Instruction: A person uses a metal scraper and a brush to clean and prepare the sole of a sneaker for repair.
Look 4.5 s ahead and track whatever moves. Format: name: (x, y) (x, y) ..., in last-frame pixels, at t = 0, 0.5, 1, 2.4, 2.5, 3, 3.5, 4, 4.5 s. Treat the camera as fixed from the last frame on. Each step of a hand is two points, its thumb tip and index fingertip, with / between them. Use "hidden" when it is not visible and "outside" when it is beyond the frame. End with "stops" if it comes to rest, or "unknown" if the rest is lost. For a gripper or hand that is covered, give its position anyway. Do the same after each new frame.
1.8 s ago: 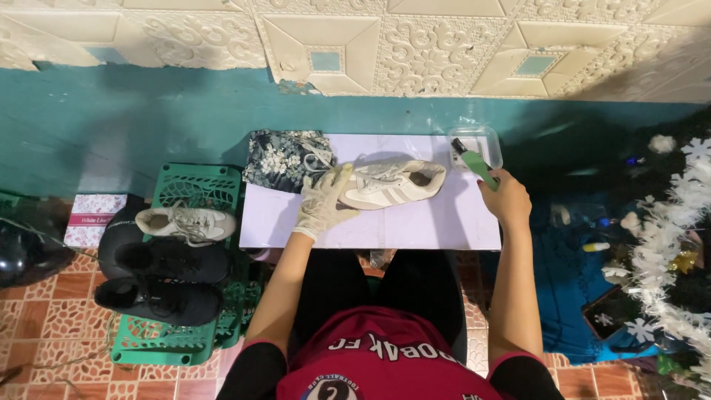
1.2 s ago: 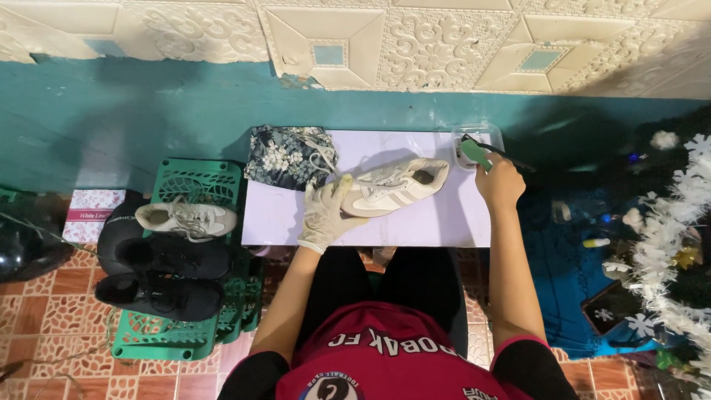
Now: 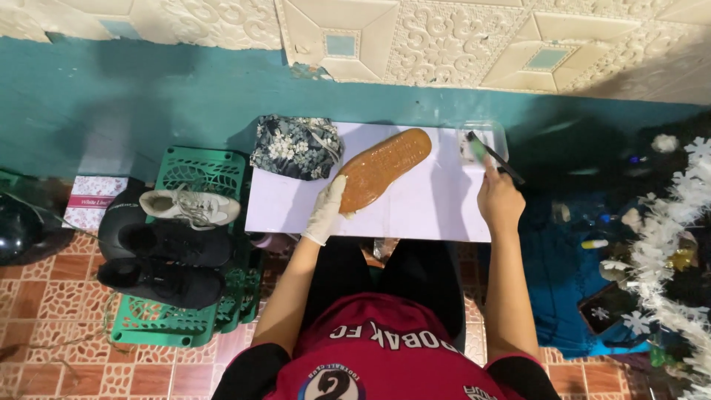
green scrub brush: (482, 156) (441, 163) (436, 172) (430, 172) (423, 177) (404, 193) (432, 175) (381, 201) (374, 201)
right hand: (487, 180)/(487, 161) (448, 185)/(445, 165) (440, 186)/(446, 169) (434, 186)/(438, 169) (426, 192)/(432, 174) (407, 206)/(408, 187) (435, 189)/(441, 173) (385, 214)/(384, 193) (383, 214)/(380, 194)

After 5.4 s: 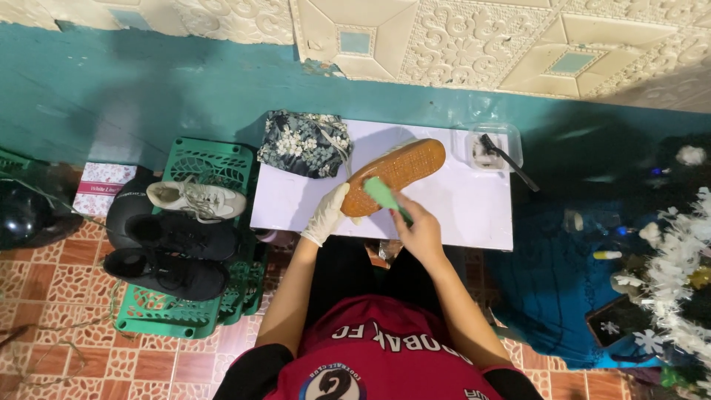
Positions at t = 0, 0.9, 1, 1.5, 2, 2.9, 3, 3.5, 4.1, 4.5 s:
green scrub brush: (384, 197) (379, 196) (394, 184) (388, 188) (367, 211) (403, 205) (435, 182) (488, 155) stops
left hand: (351, 203)/(354, 181) (354, 203)/(355, 180) (354, 200)/(355, 179) (348, 196)/(353, 181) (351, 204)/(353, 182) (351, 180)/(356, 170) stops
right hand: (391, 211)/(392, 193) (389, 209)/(386, 190) (398, 200)/(401, 180) (394, 202)/(396, 181) (379, 224)/(371, 205) (406, 215)/(406, 198) (443, 198)/(447, 180) (491, 168)/(497, 160) (520, 171)/(533, 165) (528, 172)/(524, 158)

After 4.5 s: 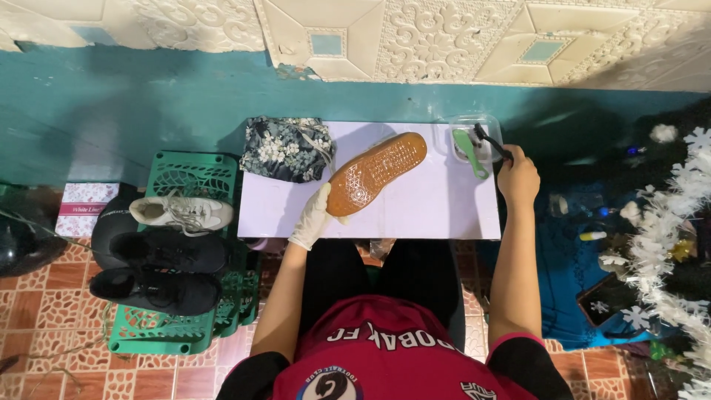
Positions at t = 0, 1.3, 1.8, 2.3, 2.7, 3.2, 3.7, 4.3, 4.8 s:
black toothbrush-style brush: (499, 148) (500, 149) (529, 136) (490, 155) (368, 212) (353, 218) (346, 207) (344, 202) (373, 188)
left hand: (334, 180)/(338, 175) (342, 184)/(344, 178) (339, 182)/(342, 174) (334, 185)/(338, 175) (335, 183)/(341, 172) (329, 188)/(334, 179) (319, 178)/(338, 178) (322, 181)/(338, 176) (340, 185)/(340, 179)
right hand: (509, 162)/(504, 149) (512, 166)/(506, 151) (531, 170)/(543, 143) (500, 182)/(501, 169) (394, 225)/(387, 216) (383, 231)/(365, 218) (376, 224)/(359, 209) (374, 219)/(359, 203) (395, 206)/(383, 186)

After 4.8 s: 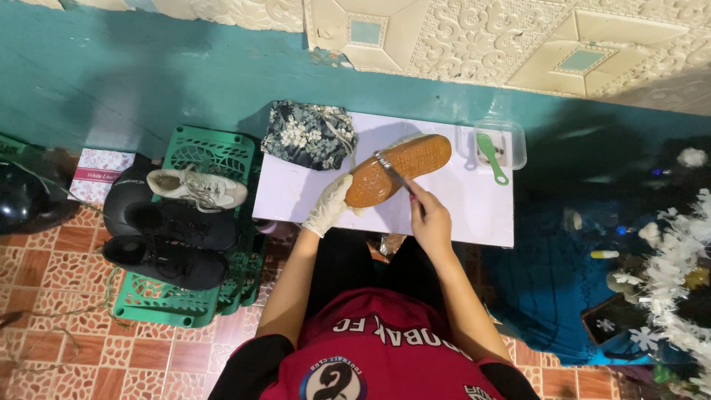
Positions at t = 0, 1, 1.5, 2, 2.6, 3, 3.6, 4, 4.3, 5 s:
black toothbrush-style brush: (400, 179) (401, 210) (397, 208) (400, 204) (408, 207) (405, 209) (433, 202) (429, 204) (429, 204) (384, 212)
right hand: (415, 201)/(406, 180) (418, 227)/(415, 222) (413, 224)/(412, 217) (417, 222)/(415, 215) (427, 223)/(425, 216) (423, 224)/(422, 218) (436, 223)/(438, 219) (430, 224)/(437, 226) (432, 219)/(438, 231) (396, 226)/(395, 229)

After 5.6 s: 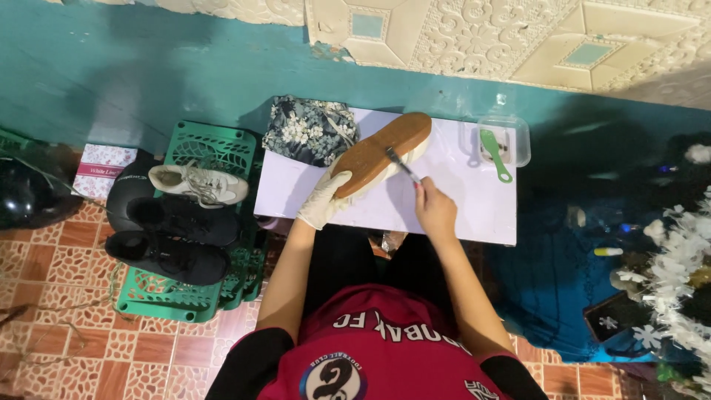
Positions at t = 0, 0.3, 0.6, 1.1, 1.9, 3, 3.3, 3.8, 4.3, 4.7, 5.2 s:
white sneaker with brown gum sole: (382, 156) (382, 156) (381, 157) (382, 156) (403, 175) (415, 188) (415, 189) (461, 150) (424, 176) (418, 181) (397, 184)
black toothbrush-style brush: (408, 171) (426, 155) (438, 150) (413, 170) (399, 207) (474, 176) (485, 187) (505, 182) (467, 199) (456, 195) (429, 192)
left hand: (357, 165)/(351, 153) (358, 165)/(351, 151) (358, 164)/(351, 151) (359, 165)/(352, 154) (377, 206)/(372, 161) (450, 192)/(442, 143) (458, 193)/(443, 157) (470, 178)/(460, 103) (435, 202)/(417, 124) (431, 210)/(419, 135) (408, 215)/(378, 151)
right hand: (419, 187)/(420, 191) (437, 171)/(436, 178) (445, 166)/(444, 174) (420, 184)/(417, 195) (413, 217)/(414, 226) (481, 201)/(479, 177) (492, 208)/(488, 186) (516, 202)/(501, 196) (487, 189)/(483, 218) (487, 176)/(490, 201) (445, 180)/(442, 204)

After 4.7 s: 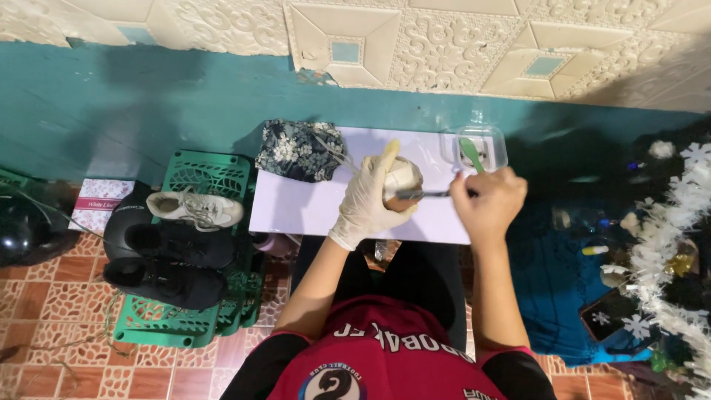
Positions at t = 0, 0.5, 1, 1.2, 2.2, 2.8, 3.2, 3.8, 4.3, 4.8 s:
white sneaker with brown gum sole: (399, 183) (380, 187) (375, 187) (379, 183) (388, 176) (391, 180) stops
black toothbrush-style brush: (435, 194) (413, 197) (394, 211) (410, 204) (405, 195) (405, 203) (404, 194) (401, 183) (401, 190) (414, 202)
left hand: (413, 210)/(396, 141) (393, 217)/(361, 159) (375, 222)/(345, 169) (373, 221)/(348, 172) (364, 213)/(355, 177) (375, 220)/(342, 165) (376, 220)/(353, 172) stops
right hand: (462, 175)/(467, 198) (427, 185)/(427, 207) (406, 198)/(406, 218) (426, 192)/(417, 219) (417, 205)/(412, 196) (423, 215)/(415, 202) (419, 207)/(413, 197) (418, 195)/(413, 186) (416, 201)/(411, 192) (428, 215)/(422, 202)

